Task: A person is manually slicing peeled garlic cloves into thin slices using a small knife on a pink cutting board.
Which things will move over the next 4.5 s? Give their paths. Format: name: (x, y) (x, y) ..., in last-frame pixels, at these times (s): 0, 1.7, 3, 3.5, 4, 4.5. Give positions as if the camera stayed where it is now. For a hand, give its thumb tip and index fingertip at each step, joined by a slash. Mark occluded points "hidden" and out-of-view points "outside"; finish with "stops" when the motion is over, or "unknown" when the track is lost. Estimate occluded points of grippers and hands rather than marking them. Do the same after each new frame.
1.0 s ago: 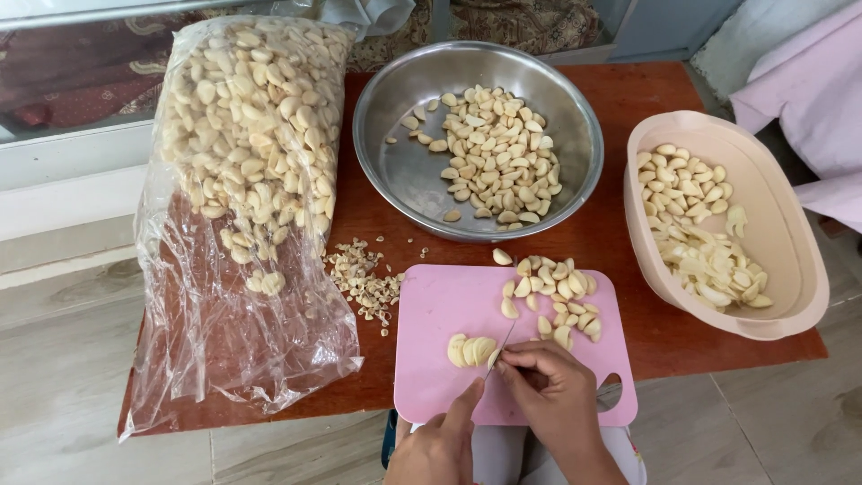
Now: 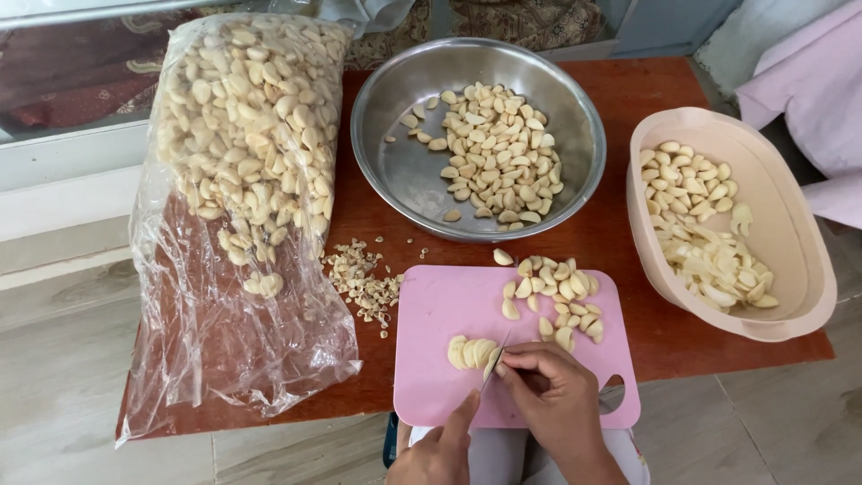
small knife with teal handle: (481, 381) (469, 400) (450, 390) (484, 364) (484, 367) (489, 371)
peeled garlic clove: hidden (523, 293) (544, 342) (504, 372) (503, 375) hidden
left hand: (457, 438)/(471, 393) (454, 420)/(470, 389) (447, 402)/(456, 380) (497, 382)/(479, 381) (496, 383)/(475, 384) (498, 385)/(474, 391)
right hand: (502, 369)/(501, 361) (528, 305)/(513, 298) (554, 351)/(540, 320) (511, 378)/(499, 363) (510, 383)/(498, 371) (511, 384)/(492, 368)

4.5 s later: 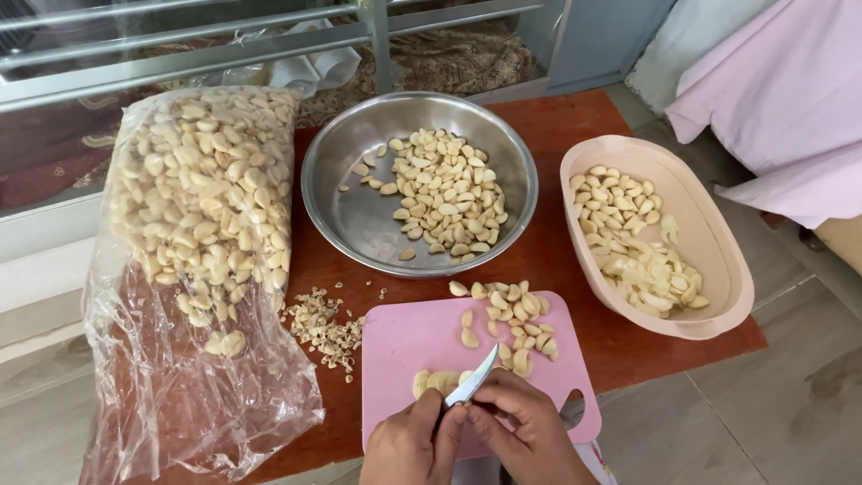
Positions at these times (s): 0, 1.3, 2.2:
small knife with teal handle: (453, 399) (404, 413) (389, 422)
left hand: (461, 411)/(441, 421) (428, 411)/(402, 422) (383, 434)/(369, 443)
right hand: (467, 409)/(450, 395) (444, 408)/(429, 399) (422, 411)/(433, 361)

